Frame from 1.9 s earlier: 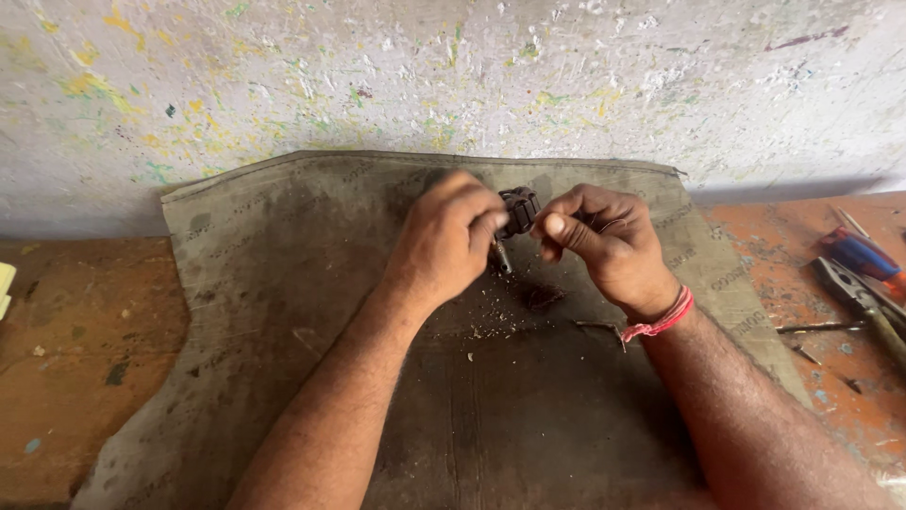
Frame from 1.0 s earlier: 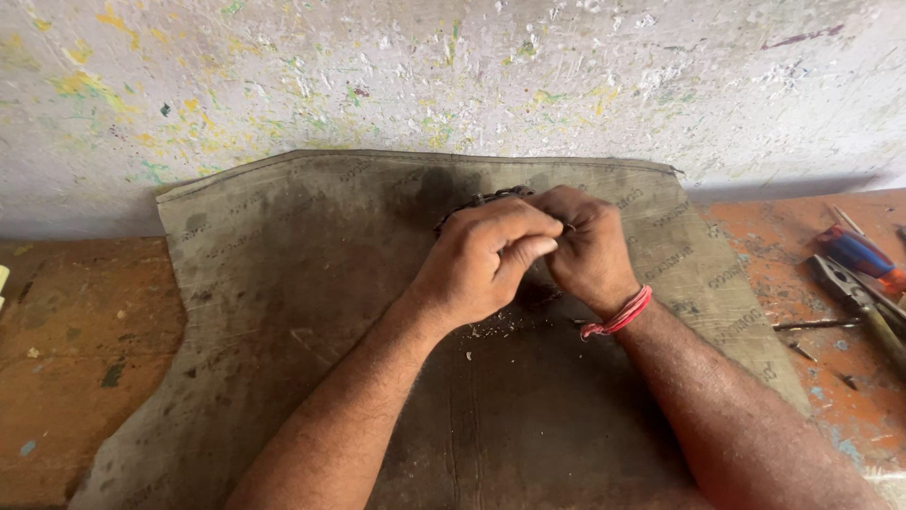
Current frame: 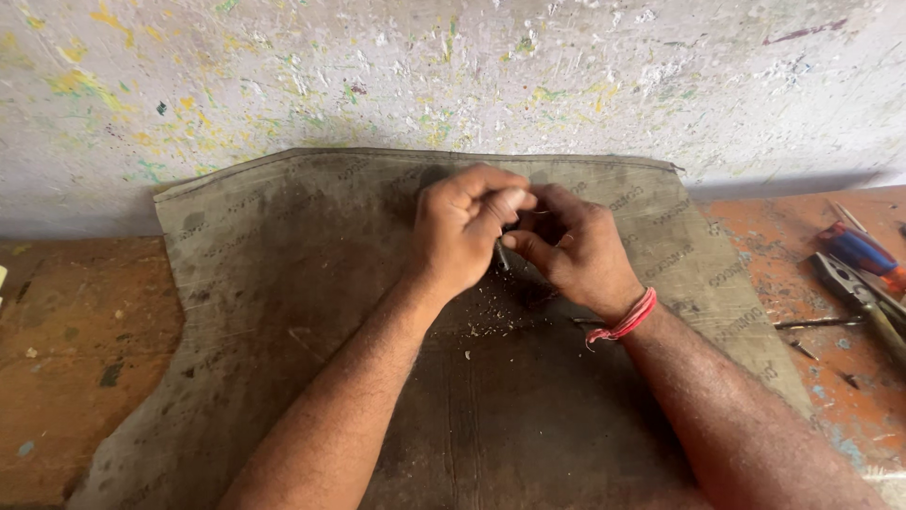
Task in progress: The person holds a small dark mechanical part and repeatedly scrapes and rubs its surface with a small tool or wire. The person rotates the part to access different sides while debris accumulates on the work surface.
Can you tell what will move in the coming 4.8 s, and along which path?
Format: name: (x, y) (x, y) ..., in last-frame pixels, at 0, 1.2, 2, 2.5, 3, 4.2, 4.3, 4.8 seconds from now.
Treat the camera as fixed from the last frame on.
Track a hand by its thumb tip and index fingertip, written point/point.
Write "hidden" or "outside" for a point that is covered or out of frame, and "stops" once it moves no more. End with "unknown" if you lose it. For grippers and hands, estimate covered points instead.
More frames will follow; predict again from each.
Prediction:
dark round motor stator with shaft: (505, 227) (501, 215) (520, 210) (507, 213) (513, 197) (498, 197) (500, 199) (514, 210)
left hand: (521, 190)/(526, 184) (461, 211)/(460, 219) (502, 225)/(507, 210) (493, 177)/(494, 172) (521, 237)/(541, 223) (542, 245)/(548, 238) (513, 230)/(529, 211) (507, 248)/(501, 245)
right hand: (514, 243)/(520, 208) (522, 252)/(523, 231) (532, 249)/(545, 257) (532, 228)/(535, 219) (535, 239)/(541, 239) (523, 226)/(524, 221) (536, 208)/(537, 205) (541, 238)/(537, 249)

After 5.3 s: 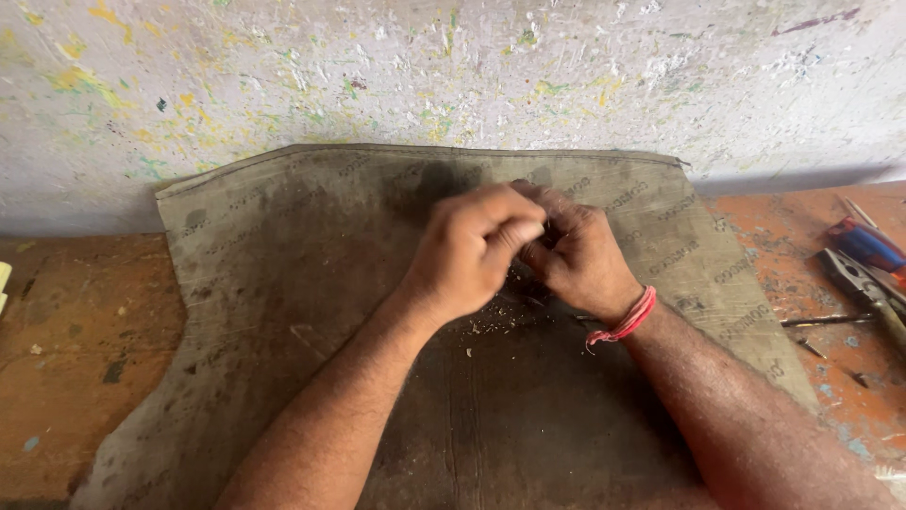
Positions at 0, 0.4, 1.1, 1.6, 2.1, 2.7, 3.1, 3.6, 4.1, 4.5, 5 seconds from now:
dark round motor stator with shaft: (512, 207) (513, 209) (510, 215) (510, 211) (501, 212) (491, 200) (507, 211) (504, 213) (493, 197) (513, 208) (515, 202)
left hand: (536, 222)/(533, 221) (494, 221)/(504, 205) (509, 180)/(514, 177) (481, 211)/(503, 186) (484, 192)/(484, 185) (547, 246)/(547, 237) (472, 203)/(488, 189) (480, 185)/(486, 184) (554, 244)/(558, 235) (493, 215)/(499, 205) (501, 237)/(516, 211)
right hand: (511, 244)/(515, 207) (539, 222)/(550, 233) (513, 237)/(523, 200) (527, 245)/(541, 253) (575, 210)/(571, 214) (540, 231)/(526, 219) (530, 238)/(536, 244) (564, 211)/(563, 209) (534, 226)/(531, 212) (540, 208)/(536, 221) (552, 256)/(548, 269)

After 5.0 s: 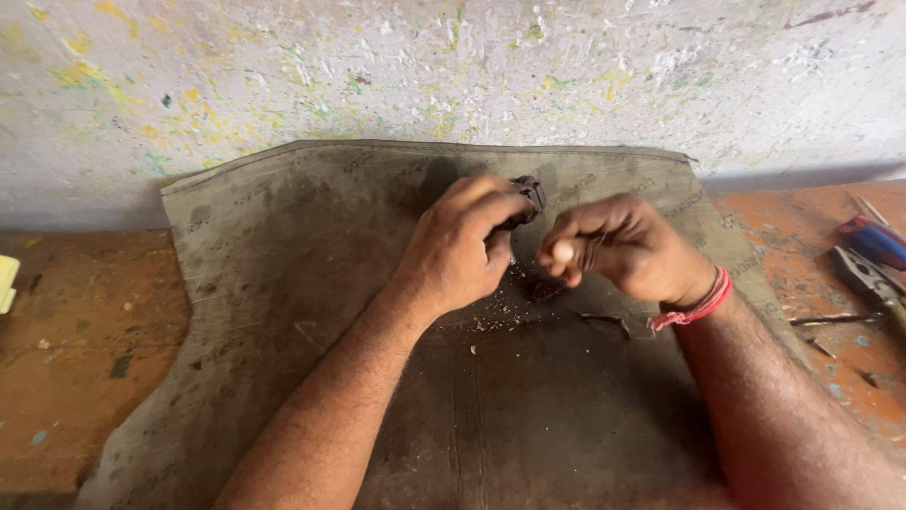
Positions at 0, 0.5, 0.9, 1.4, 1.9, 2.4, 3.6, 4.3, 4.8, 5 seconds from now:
dark round motor stator with shaft: (521, 198) (512, 211) (499, 213) stops
tangled bundle of copper wire: (542, 289) (542, 289) (542, 289) (542, 289) (542, 289) (542, 289) hidden hidden hidden (597, 268)
left hand: (507, 234)/(522, 207) (495, 166)/(504, 159) (563, 248)/(569, 245) (510, 234)/(529, 221) (501, 222)/(509, 223) (501, 202)/(516, 204) (551, 263)/(575, 242) (573, 299)/(562, 263) (545, 302)/(551, 287) (578, 278)/(589, 237)
right hand: (559, 252)/(554, 266) (559, 216)/(554, 206) (533, 235)/(537, 221) (558, 249)/(558, 252) (551, 220)/(551, 221) (527, 246)/(530, 225) (571, 298)/(580, 304) (592, 220)/(631, 133) (616, 255)/(603, 254) (625, 219)/(611, 214)

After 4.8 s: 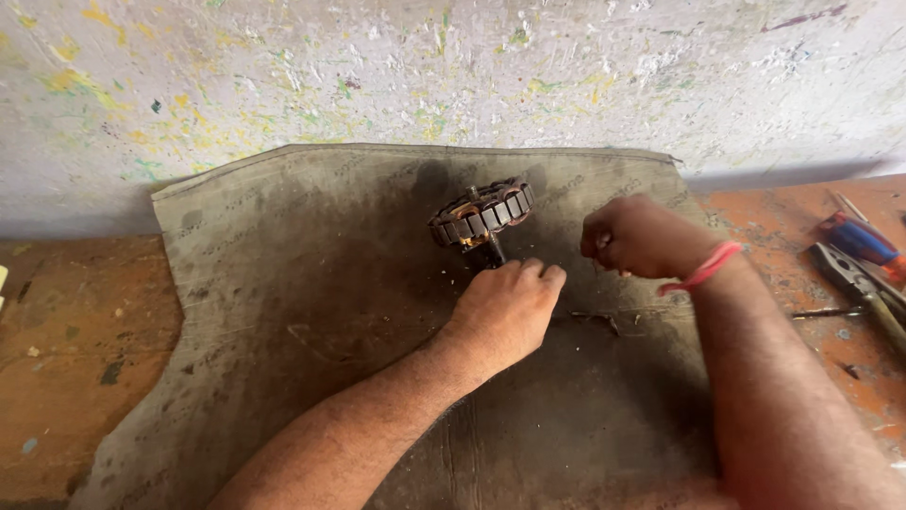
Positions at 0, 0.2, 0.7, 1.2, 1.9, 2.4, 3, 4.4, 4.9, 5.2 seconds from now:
tangled bundle of copper wire: hidden (581, 264) (561, 237) (528, 226) (571, 276) (547, 259) (538, 255) (532, 254) hidden hidden
left hand: (533, 299)/(538, 284) (563, 274)/(572, 234) (567, 261)/(556, 202) (546, 231)/(521, 206) (569, 290)/(572, 264) (558, 264)/(551, 256) (539, 265)/(535, 256) (561, 260)/(554, 195) (599, 318)/(578, 313) (605, 348)/(587, 310)
right hand: (601, 252)/(589, 250) (607, 216)/(593, 211) (567, 242)/(556, 218) (545, 286)/(532, 195) (576, 237)/(572, 254) (583, 285)/(577, 288) (566, 259)/(563, 256) (550, 274)/(552, 257) (551, 246)/(523, 200) (551, 219)/(537, 198)

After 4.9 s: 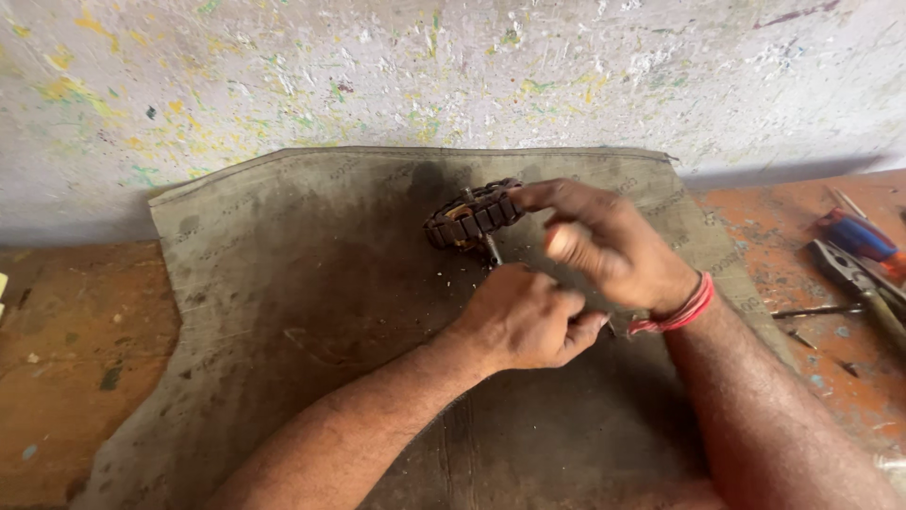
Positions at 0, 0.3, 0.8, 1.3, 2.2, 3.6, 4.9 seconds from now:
dark round motor stator with shaft: (474, 215) (478, 216) (497, 212) (494, 211) (499, 207) (437, 224) (437, 224)
tangled bundle of copper wire: hidden hidden hidden hidden hidden (656, 227) (532, 307)
left hand: (596, 319)/(575, 313) (601, 348)/(583, 311) (459, 184)/(464, 179) (446, 207)/(466, 198) (457, 217)/(478, 215) (534, 211)/(540, 208) (486, 243)/(499, 235)
right hand: (545, 247)/(518, 201) (546, 219)/(532, 198) (498, 280)/(508, 260) (498, 271)/(511, 250) (528, 302)/(541, 269) (671, 196)/(666, 211) (537, 249)/(521, 246)

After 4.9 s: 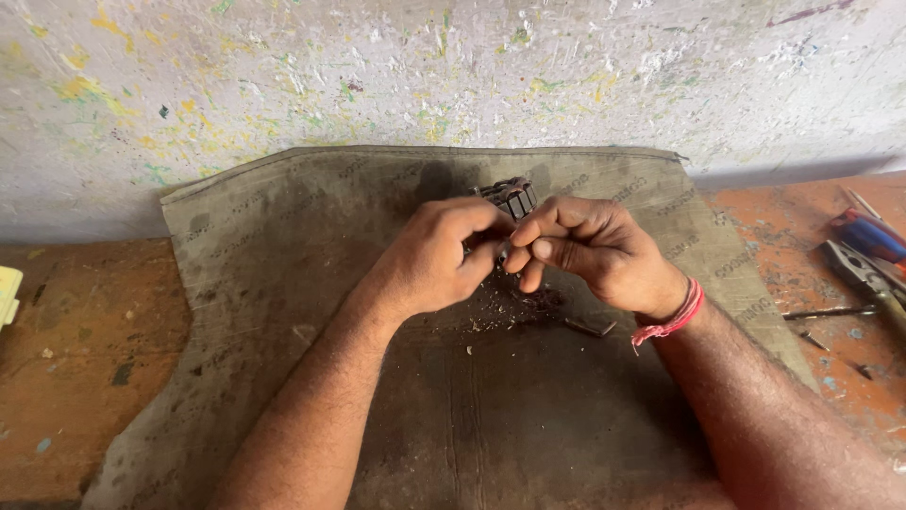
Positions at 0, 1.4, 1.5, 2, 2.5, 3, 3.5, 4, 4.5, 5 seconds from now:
left hand: (489, 242)/(502, 235) (483, 189)/(487, 188) (505, 200)/(507, 196) (488, 242)/(513, 218) (473, 214)/(481, 213) (502, 177)/(509, 171) (482, 195)/(500, 180) (487, 193)/(496, 185) (534, 247)/(544, 234) (488, 206)/(492, 202)
right hand: (540, 249)/(524, 245) (520, 244)/(514, 199) (512, 246)/(516, 186) (527, 251)/(516, 271) (553, 219)/(528, 238) (521, 236)/(522, 197) (539, 198)/(540, 205) (547, 223)/(535, 205) (533, 222)/(527, 224) (559, 207)/(535, 213)

